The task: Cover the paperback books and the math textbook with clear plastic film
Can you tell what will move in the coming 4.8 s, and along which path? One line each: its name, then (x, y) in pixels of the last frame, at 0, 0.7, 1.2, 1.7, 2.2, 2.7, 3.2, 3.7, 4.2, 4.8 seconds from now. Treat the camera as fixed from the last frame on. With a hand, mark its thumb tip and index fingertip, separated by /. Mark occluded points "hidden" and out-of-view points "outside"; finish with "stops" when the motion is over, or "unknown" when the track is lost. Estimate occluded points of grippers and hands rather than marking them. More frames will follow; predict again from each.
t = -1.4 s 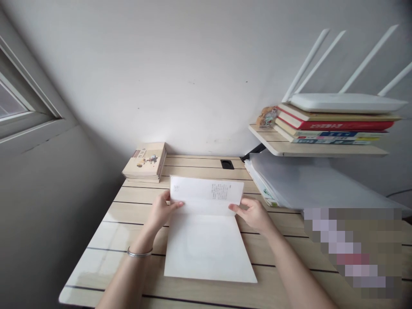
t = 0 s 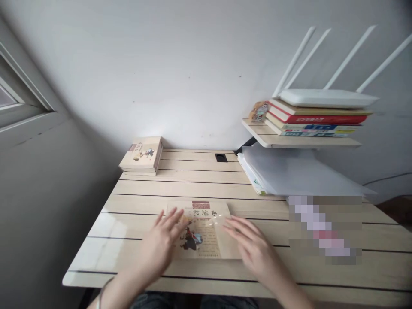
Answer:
beige illustrated paperback book: (200, 230) (193, 207) (189, 196) (198, 188) (200, 191) (199, 187) (199, 184) (200, 168) stops
clear plastic book cover: (202, 227) (195, 205) (190, 196) (198, 188) (200, 191) (199, 187) (199, 182) (200, 168) stops
left hand: (169, 239)/(191, 222) (191, 232)/(195, 209) (178, 179)/(174, 178) (190, 176)/(186, 181) (187, 177)/(178, 176) (185, 175)/(182, 176) (185, 175)/(182, 174) (187, 172)/(184, 167) (189, 171)/(185, 168) (179, 160)/(184, 171)
right hand: (238, 239)/(217, 227) (223, 213)/(209, 206) (215, 183)/(211, 181) (213, 176)/(210, 172) (212, 177)/(212, 174) (212, 171)/(210, 169) (216, 164)/(214, 166) (222, 163)/(214, 157) (214, 166)/(211, 161) (215, 159)/(210, 159)

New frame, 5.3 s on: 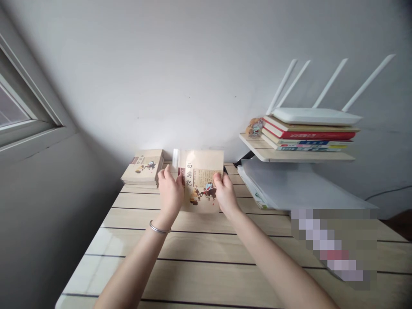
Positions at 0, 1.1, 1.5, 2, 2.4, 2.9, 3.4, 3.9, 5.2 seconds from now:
beige illustrated paperback book: (200, 181) (207, 193) (203, 200) (198, 199) (197, 201) (195, 202) (182, 194) (169, 210) (180, 218)
clear plastic book cover: (197, 180) (207, 193) (203, 200) (198, 199) (198, 201) (198, 202) (204, 208) (208, 211) (221, 222)
left hand: (180, 176)/(175, 168) (193, 181)/(194, 189) (188, 188)/(185, 190) (223, 223)/(217, 201) (212, 216)/(210, 199) (209, 215)/(208, 207) (177, 196)/(172, 191) (146, 221)/(148, 215) (202, 235)/(196, 207)
right hand: (216, 174)/(213, 170) (214, 178)/(211, 183) (209, 185)/(208, 193) unknown

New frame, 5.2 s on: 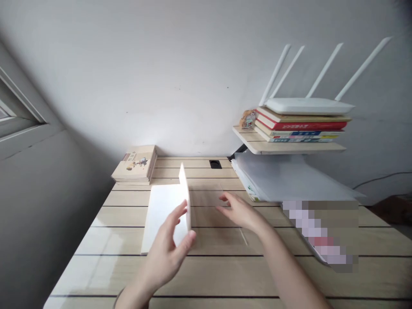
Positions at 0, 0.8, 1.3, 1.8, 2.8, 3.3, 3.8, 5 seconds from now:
beige illustrated paperback book: (169, 215) (189, 217) (186, 221) (203, 236) (203, 237) (202, 235) (196, 217) (196, 219)
clear plastic book cover: (213, 216) (204, 217) (188, 219) (192, 211) (189, 194) (185, 191) hidden (188, 179)
left hand: (190, 231)/(186, 203) (190, 194)/(189, 185) (175, 197)/(166, 191) (162, 220)/(166, 212) (175, 197)/(166, 180) (173, 193)/(165, 184) unknown
right hand: (218, 206)/(219, 201) (210, 237)/(207, 235) (213, 190)/(214, 195) (227, 186)/(220, 192) (208, 195)/(212, 202) (208, 188)/(212, 195) (212, 178)/(214, 187) (212, 185)/(217, 193)

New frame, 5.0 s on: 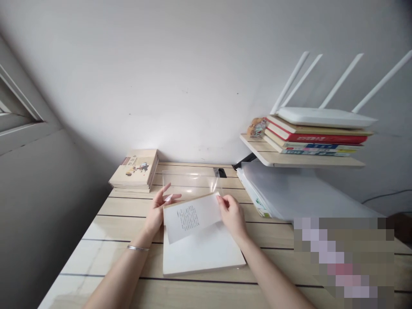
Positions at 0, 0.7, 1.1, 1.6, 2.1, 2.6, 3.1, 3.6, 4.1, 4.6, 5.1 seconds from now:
right hand: (218, 197)/(223, 206) (185, 232)/(185, 223) (188, 206)/(195, 212) (189, 202)/(195, 208) (191, 199)/(197, 200) (217, 197)/(220, 206) (212, 197)/(218, 203) (220, 199)/(224, 206) (217, 200)/(226, 199) (217, 201)/(219, 197) (217, 197)/(220, 196)

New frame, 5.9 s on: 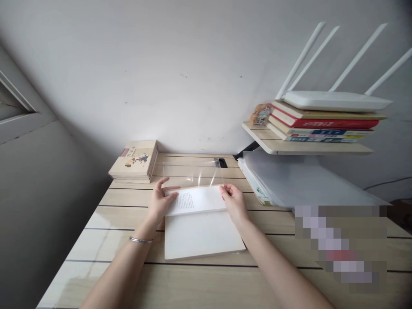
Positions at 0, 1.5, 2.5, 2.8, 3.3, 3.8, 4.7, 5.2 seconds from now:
left hand: (180, 192)/(169, 180) (179, 192)/(173, 184) (183, 193)/(174, 187) (182, 193)/(173, 188) (181, 192)/(172, 187) (181, 193)/(173, 186) (175, 183)/(169, 179) (173, 187)/(170, 193)
right hand: (219, 185)/(222, 187) (218, 185)/(225, 197) (221, 203)/(215, 187) (219, 203)/(214, 185) (225, 186)/(224, 192) (222, 187)/(225, 196) stops

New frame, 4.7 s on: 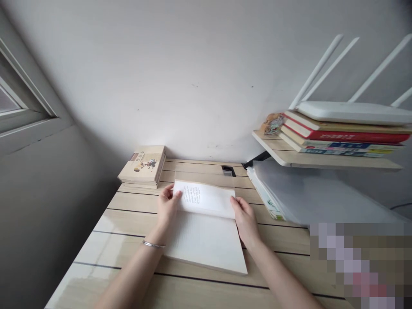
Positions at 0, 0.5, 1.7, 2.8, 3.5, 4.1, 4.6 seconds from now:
left hand: (182, 190)/(176, 185) (179, 194)/(176, 200) (190, 206)/(185, 197) (185, 198)/(184, 199) (183, 193)/(181, 201) (187, 198)/(187, 195) (187, 199)/(185, 198)
right hand: (231, 197)/(230, 205) (230, 196)/(232, 206) (228, 209)/(224, 202) (228, 200)/(232, 209) (227, 200)/(229, 205) (230, 202)/(226, 200) (229, 199)/(232, 207)

